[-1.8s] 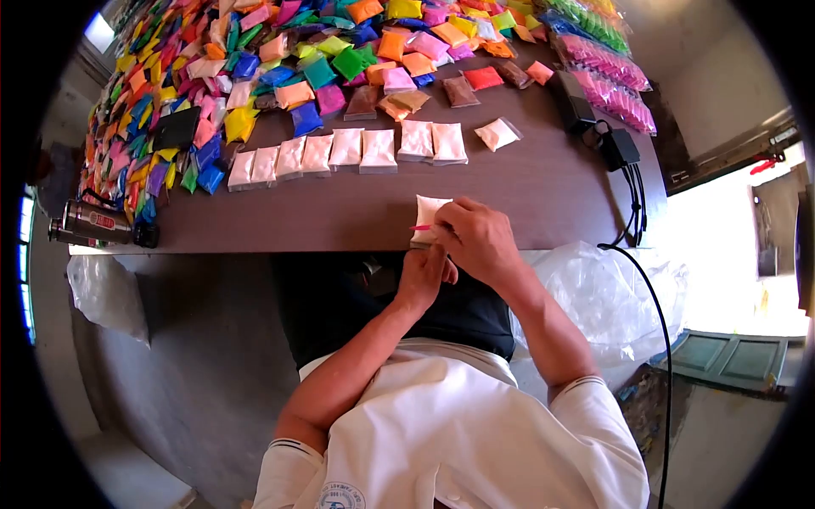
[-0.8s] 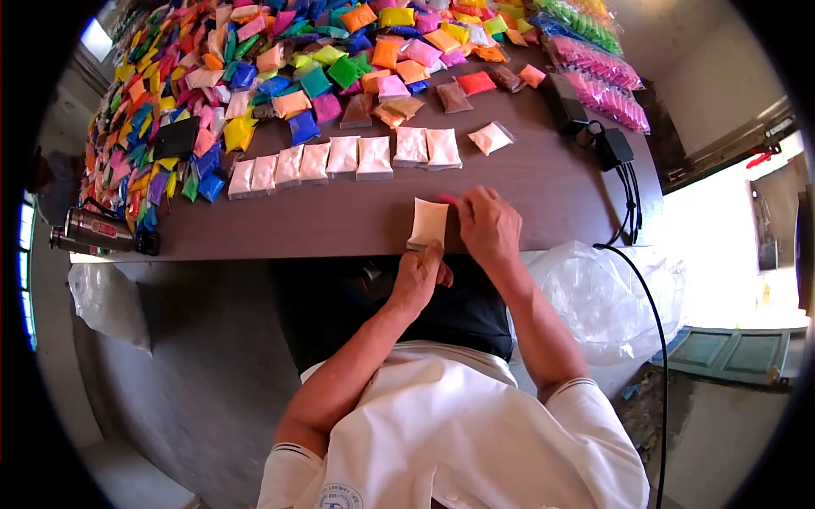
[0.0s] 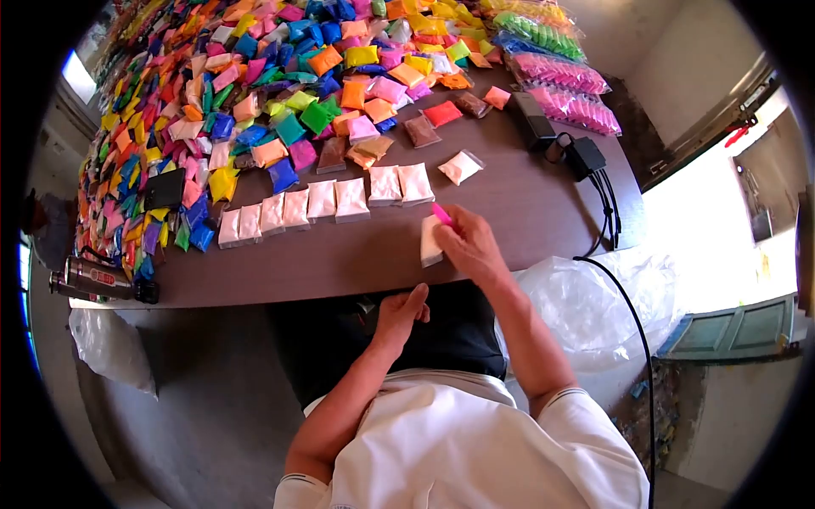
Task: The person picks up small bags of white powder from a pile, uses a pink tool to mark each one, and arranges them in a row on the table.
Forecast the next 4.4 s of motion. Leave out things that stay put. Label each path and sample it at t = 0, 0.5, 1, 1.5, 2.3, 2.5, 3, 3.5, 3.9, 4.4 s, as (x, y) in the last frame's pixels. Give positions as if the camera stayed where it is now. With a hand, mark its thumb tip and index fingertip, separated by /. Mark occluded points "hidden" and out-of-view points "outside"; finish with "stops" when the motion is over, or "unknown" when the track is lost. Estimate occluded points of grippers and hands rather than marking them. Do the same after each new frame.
pink plastic tool: (443, 215) (443, 248) (469, 167) (502, 186) (449, 177) (497, 154) (501, 189) (433, 252) (427, 249) (408, 273)
small bag of white powder: (433, 241) (441, 229) (447, 225) (447, 225) (441, 175) stops
small bag of white powder: (461, 167) (461, 167) (457, 169) (509, 181) (515, 183) (507, 189) (489, 202) (421, 264) (407, 273) (404, 273)
left hand: (424, 285)/(421, 313) (394, 294)/(387, 315) (382, 298)/(378, 314) (381, 299)/(377, 312) (379, 299)/(375, 311) (379, 300)/(375, 310) (393, 299)/(387, 311) (406, 296)/(413, 320) (411, 283)/(425, 307) (411, 282)/(419, 308)
right hand: (437, 231)/(438, 214) (442, 248)/(447, 220) (473, 174)/(467, 154) (500, 196)/(505, 178) (456, 182)/(454, 171) (495, 160)/(497, 162) (502, 198)/(505, 195) (429, 261)/(444, 255) (434, 257)/(439, 261) (422, 270)/(433, 268)

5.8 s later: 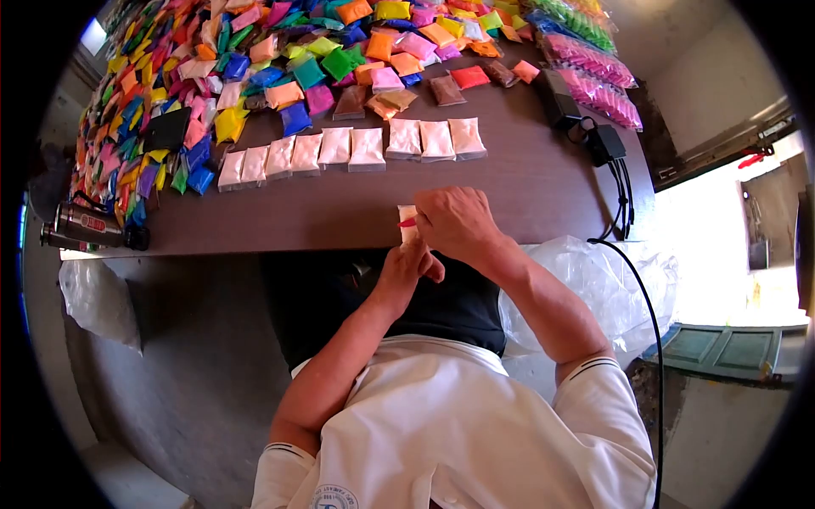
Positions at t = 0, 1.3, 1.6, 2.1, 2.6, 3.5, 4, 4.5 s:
pink plastic tool: (409, 223) (423, 215) (423, 209) (425, 202) (414, 204) (418, 197) (418, 218) (428, 200)
left hand: (429, 242)/(438, 240) (425, 231)/(425, 261) (424, 229)/(427, 260) (422, 233)/(424, 263) (424, 229)/(428, 257) (416, 237)/(420, 265) stops
right hand: (425, 211)/(435, 216) (441, 212)/(447, 212) (435, 207)/(446, 206) (440, 202)/(450, 204) (432, 198)/(441, 198) (433, 195)/(442, 197) (431, 216)/(441, 218) (444, 203)/(453, 205)

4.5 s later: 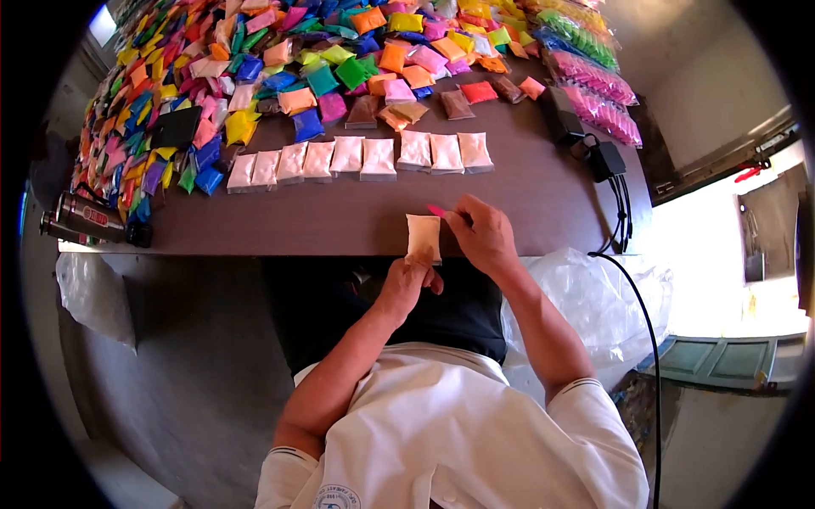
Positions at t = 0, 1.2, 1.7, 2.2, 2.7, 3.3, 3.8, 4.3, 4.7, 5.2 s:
pink plastic tool: (438, 211) (440, 196) (449, 209) (441, 204) (424, 228) (423, 227) (432, 212) (413, 227) (407, 220) (429, 209)
small bag of white powder: (424, 238) (427, 225) (423, 225) (419, 231) (419, 230) (419, 230) (418, 231) (414, 227) (409, 228) (418, 227)
right hand: (453, 215)/(462, 217) (444, 210)/(444, 209) (446, 218)/(450, 205) (451, 212)/(457, 209) (442, 229)/(448, 231) (439, 224)/(449, 228) (453, 217)/(458, 223) (431, 221)/(439, 223) (424, 212)/(432, 215) (445, 212)/(450, 208)

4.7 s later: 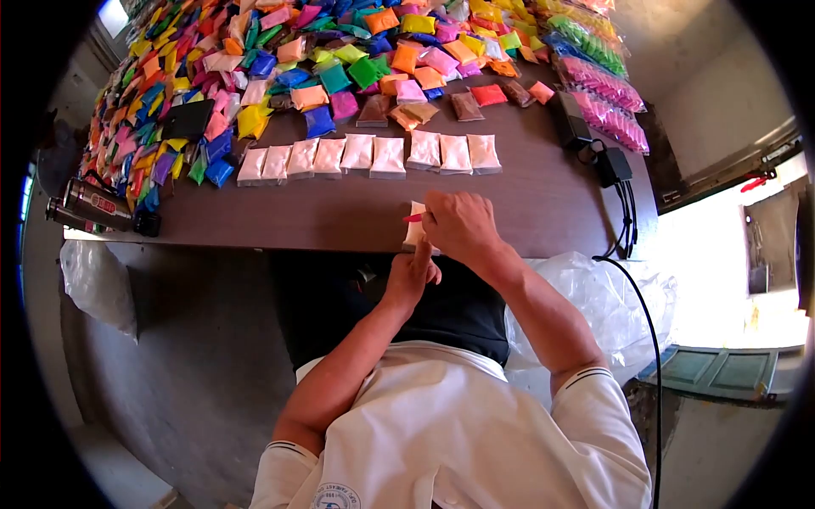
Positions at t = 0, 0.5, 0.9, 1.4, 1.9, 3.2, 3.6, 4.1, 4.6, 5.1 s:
pink plastic tool: (415, 218) (437, 207) (429, 223) (430, 216) (435, 207) (416, 218) (415, 208) (445, 185) (483, 198) (525, 149)
small bag of white powder: (416, 225) (426, 226) (424, 225) (423, 224) (424, 223) (418, 224) (420, 223) (426, 222) (470, 204) (516, 154)
left hand: (426, 234)/(425, 281) (431, 238)/(430, 276) (432, 232)/(431, 273) (431, 234)/(430, 274) (431, 232)/(434, 272) (426, 234)/(427, 273) (427, 231)/(431, 277) (428, 235)/(431, 274) (422, 249)/(411, 281) (392, 261)/(386, 275)
right hand: (432, 211)/(440, 213) (453, 211)/(458, 207) (445, 220)/(456, 221) (444, 216)/(453, 218) (449, 208)/(457, 211) (434, 213)/(441, 212) (432, 205)/(438, 204) (454, 198)/(459, 190) (479, 205)/(485, 188) (523, 155)/(528, 142)

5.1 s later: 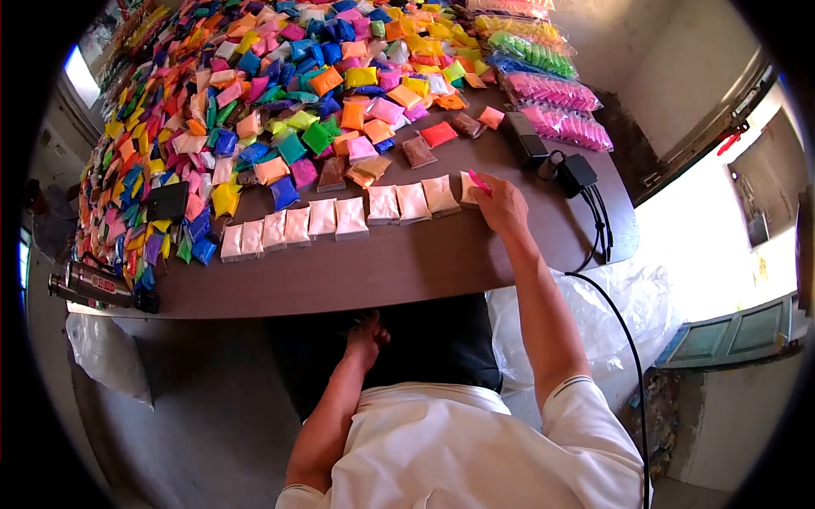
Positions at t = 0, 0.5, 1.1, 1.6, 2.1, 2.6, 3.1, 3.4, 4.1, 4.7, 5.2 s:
pink plastic tool: (479, 182) (445, 174) (300, 275) (248, 271) (275, 250) (325, 236) (392, 211) (460, 180) (400, 212) (400, 205) (395, 202)
left hand: (375, 311)/(372, 325) (377, 311)/(371, 326) (377, 311)/(375, 322) (381, 310)/(382, 309) (379, 301)/(380, 297) (379, 287)/(381, 286) (375, 289)/(378, 289) (375, 289)/(378, 289) (375, 290)/(378, 291) (372, 295)/(376, 295) (371, 296)/(376, 298)
right hand: (477, 189)/(481, 174) (444, 184)/(447, 178) (309, 280)/(318, 274) (256, 277)/(264, 271) (286, 256)/(293, 249) (335, 241)/(342, 237) (393, 217)/(398, 214) (460, 187)/(464, 186) (401, 216)/(404, 213) (402, 216)/(404, 211) (397, 209)/(397, 199)

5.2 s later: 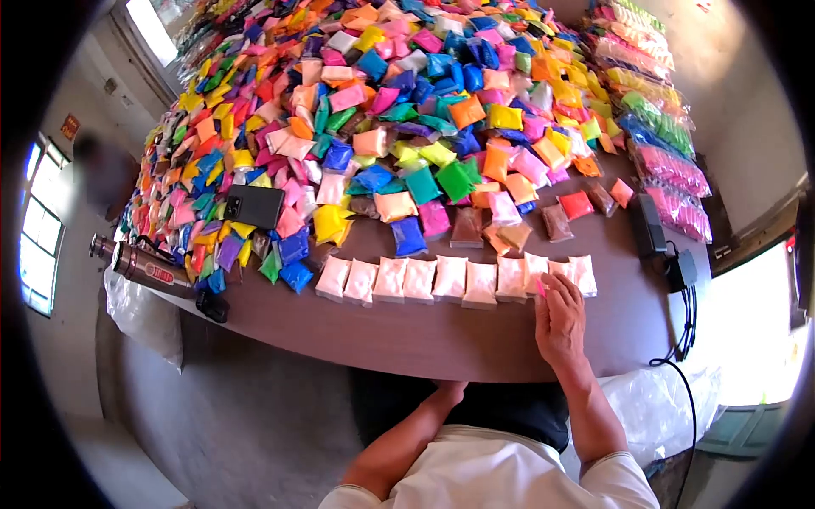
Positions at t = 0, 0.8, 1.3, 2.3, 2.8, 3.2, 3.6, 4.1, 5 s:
pink plastic tool: (541, 289) (326, 204) (328, 178) (339, 167) (333, 188) (334, 185) (337, 190) (338, 178) (537, 327)
pale pinkish-white powder bags: (331, 190) (331, 185) (334, 188) (336, 195) (335, 197) (335, 196) (331, 191) (335, 193) (501, 312)
small peach bag: (371, 143) (371, 143) (374, 141) (376, 150) (374, 150) (374, 150) (374, 150) (377, 151) (390, 160)
left hand: (468, 351)/(470, 350) (462, 351)/(465, 351) (461, 351)/(465, 353) (461, 355)/(465, 357) (461, 355)/(464, 358) (461, 355)/(464, 360) (458, 355)/(460, 364) (460, 354)/(462, 364) (472, 358)/(476, 369)
right hand: (542, 297)/(543, 285) (328, 206)/(329, 199) (327, 189)/(342, 168) (330, 176)/(347, 175) (340, 195)/(348, 182) (335, 199)/(346, 185) (330, 203)/(342, 194) (340, 189)/(356, 160) (519, 324)/(513, 303)

